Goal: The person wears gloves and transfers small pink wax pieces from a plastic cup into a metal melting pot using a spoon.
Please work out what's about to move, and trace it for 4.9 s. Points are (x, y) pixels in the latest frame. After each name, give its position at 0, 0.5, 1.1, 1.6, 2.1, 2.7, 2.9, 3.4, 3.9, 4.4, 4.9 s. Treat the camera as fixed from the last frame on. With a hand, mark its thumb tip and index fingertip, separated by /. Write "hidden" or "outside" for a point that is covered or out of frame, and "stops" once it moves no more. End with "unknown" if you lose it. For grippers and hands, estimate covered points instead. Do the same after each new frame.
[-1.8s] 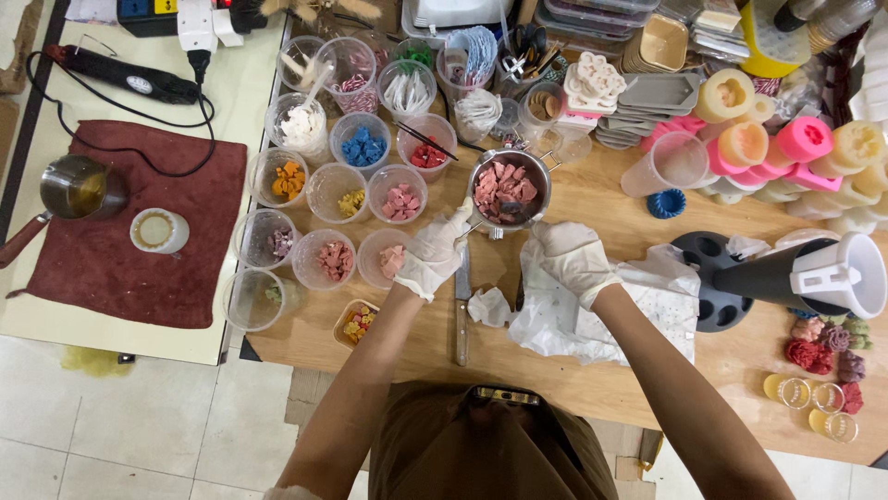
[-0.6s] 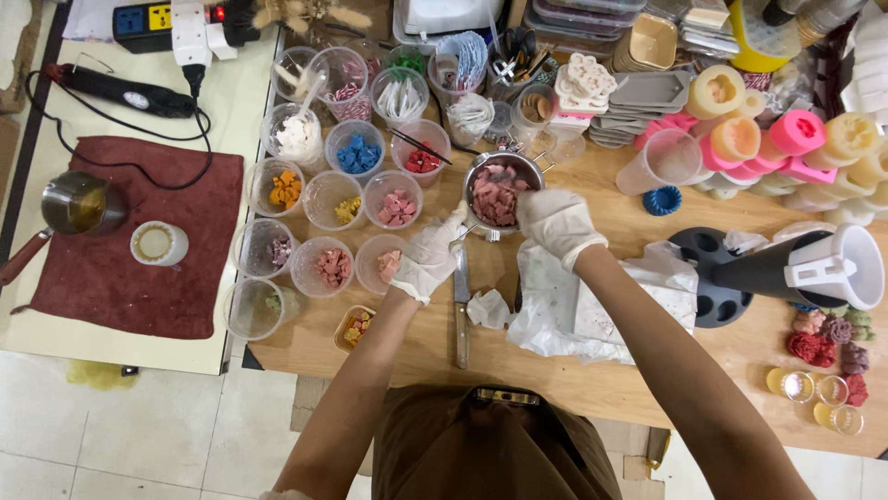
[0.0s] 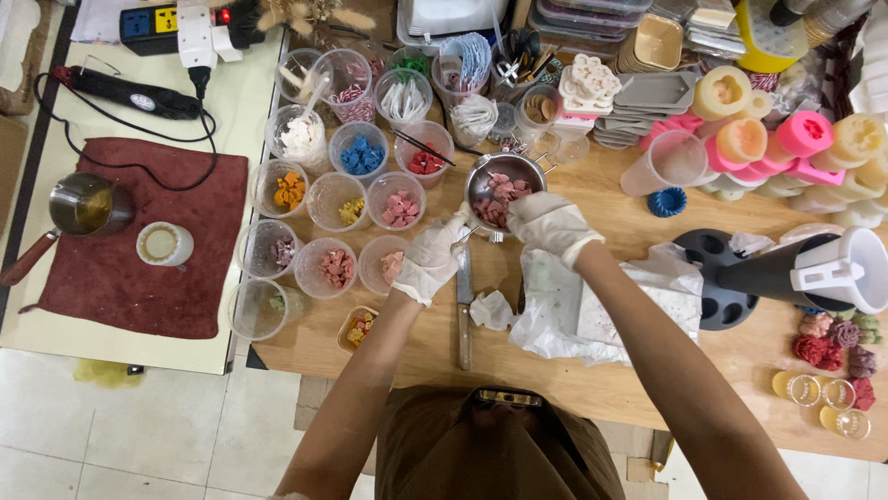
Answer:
metal spoon: (505, 208) (512, 207) (514, 189) (508, 202) (505, 200) (508, 187) (512, 185) (511, 199) (509, 197) (534, 196) (522, 174)
right hand: (509, 221)/(519, 220) (528, 230)/(535, 226) (537, 222)/(547, 222) (528, 234)/(537, 238) (530, 209)/(545, 213) (540, 202)/(543, 203) (545, 199)/(554, 208) (539, 215)/(548, 222) (536, 214)/(547, 222) (549, 208)/(550, 198) (537, 203)/(534, 185)

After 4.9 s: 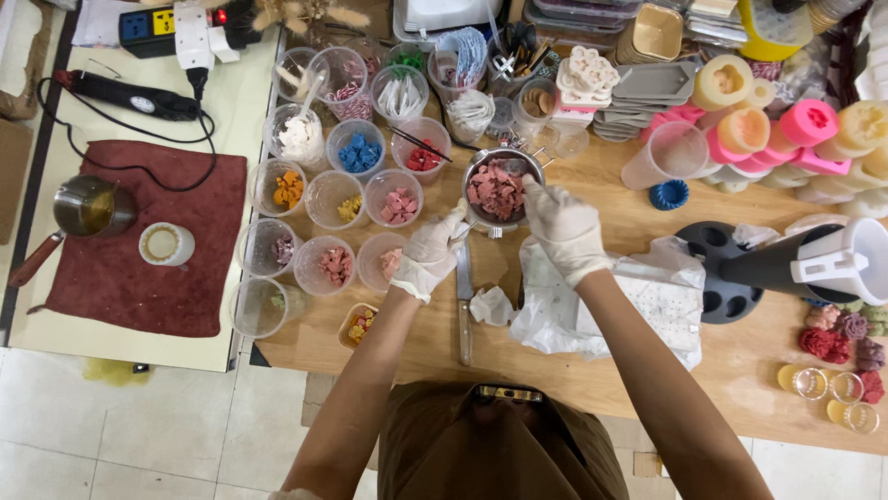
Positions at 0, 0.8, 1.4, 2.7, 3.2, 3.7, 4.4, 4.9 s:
metal spoon: (516, 169) hidden hidden hidden hidden hidden (512, 171) (501, 182)
right hand: (531, 199)/(528, 180) (509, 180)/(508, 159) (505, 180)/(501, 159) (511, 168)/(505, 152) (512, 171)/(503, 151) (508, 168)/(501, 150) (529, 188)/(527, 182) (514, 202)/(513, 193)

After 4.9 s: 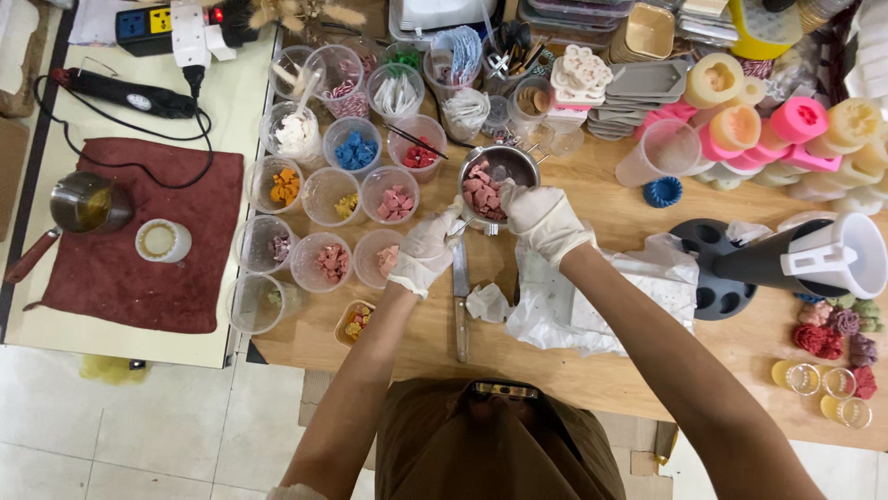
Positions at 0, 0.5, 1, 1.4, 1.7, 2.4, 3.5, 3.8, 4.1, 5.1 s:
metal spoon: (499, 178) (498, 191) (509, 199) (507, 172) (508, 184) (500, 187) (512, 198) (514, 173) (517, 153) (506, 159)
left hand: (451, 235)/(462, 199) (447, 234)/(460, 198) (449, 230)/(460, 203) (447, 235)/(459, 201) (448, 236)/(460, 200) (453, 260)/(448, 219) (447, 286)/(438, 251) (449, 277)/(438, 244) (448, 284)/(437, 251) (450, 283)/(440, 252)
right hand: (512, 198)/(511, 188) (520, 219)/(510, 204) (537, 211)/(525, 199) (532, 199)/(526, 184) (526, 199)/(528, 198) (518, 216)/(501, 204) (539, 213)/(533, 194) (549, 183)/(547, 171) (542, 174)/(539, 154) (530, 192)/(524, 170)

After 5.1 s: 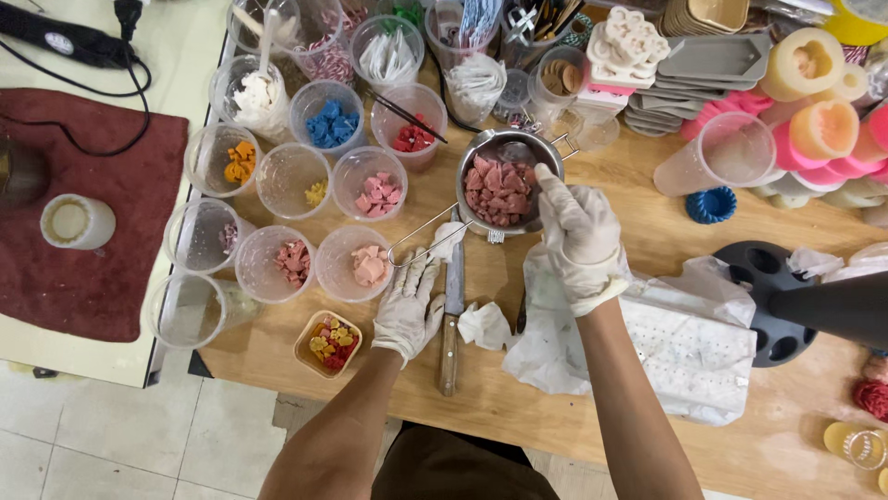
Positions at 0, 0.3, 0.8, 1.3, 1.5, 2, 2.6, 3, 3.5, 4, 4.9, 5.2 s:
metal spoon: (520, 157) (532, 185) (521, 149) (520, 161) (525, 161) (524, 150) (517, 153) (512, 153) (524, 158) (522, 164) (501, 189) (506, 185)
right hand: (548, 203)/(541, 175) (556, 195)/(548, 188) (550, 190)/(552, 162) (575, 178)/(566, 177) (557, 184)/(560, 159) (566, 184)/(567, 165) (541, 192)/(541, 168) (537, 195)/(532, 168) (554, 195)/(551, 172) (568, 194)/(560, 174) (539, 201)/(532, 196) (548, 197)/(549, 203)

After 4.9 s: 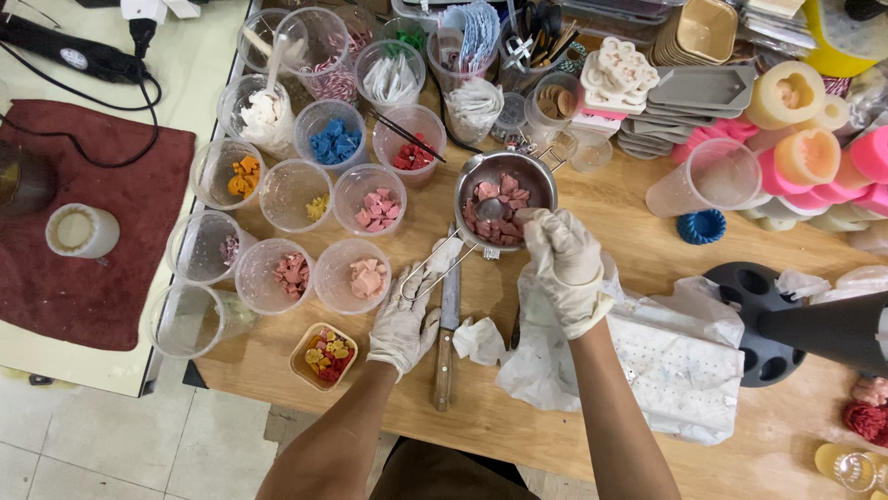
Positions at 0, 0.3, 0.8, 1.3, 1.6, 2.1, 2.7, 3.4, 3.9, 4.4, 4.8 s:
metal spoon: (495, 211) (500, 208) (500, 209) (510, 193) (524, 182) (504, 199) (516, 187) (520, 190) (517, 194) (503, 188) (492, 192)
right hand: (532, 223)/(525, 218) (540, 220)/(541, 225) (530, 220)/(526, 221) (549, 209)/(539, 203) (543, 216)/(543, 193) (534, 210)/(536, 205) (538, 213)/(536, 200) (549, 210)/(549, 201) (557, 210)/(555, 201) (532, 220)/(525, 202) (531, 195)/(519, 199)

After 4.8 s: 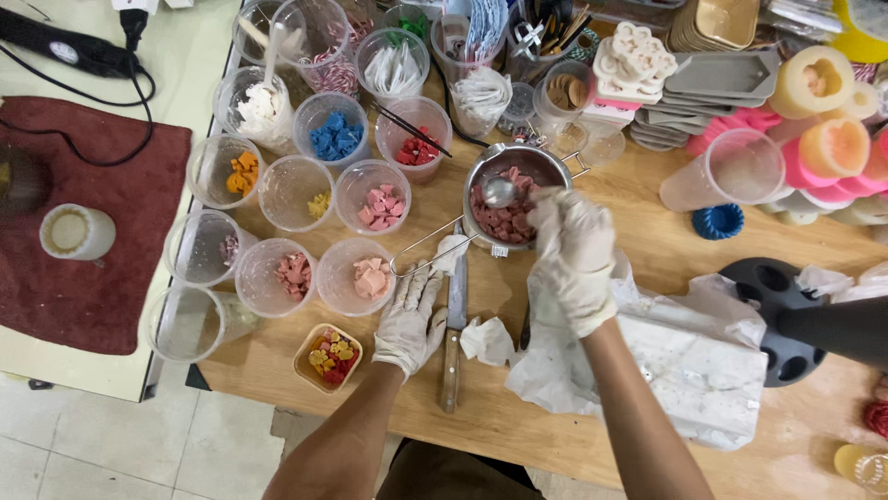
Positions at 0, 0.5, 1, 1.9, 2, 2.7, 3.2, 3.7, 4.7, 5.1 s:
metal spoon: (505, 193) (506, 195) (507, 193) (506, 184) (508, 172) (502, 188) (522, 172) (509, 191) (510, 205) (517, 186)
right hand: (546, 196)/(532, 200) (543, 167)/(544, 174) (536, 161)/(539, 166) (529, 165)/(530, 169) (536, 167)/(535, 170) (540, 167)/(541, 174) (575, 128)/(574, 147) (538, 203)/(535, 190) (535, 226)/(530, 215) (539, 215)/(536, 212)

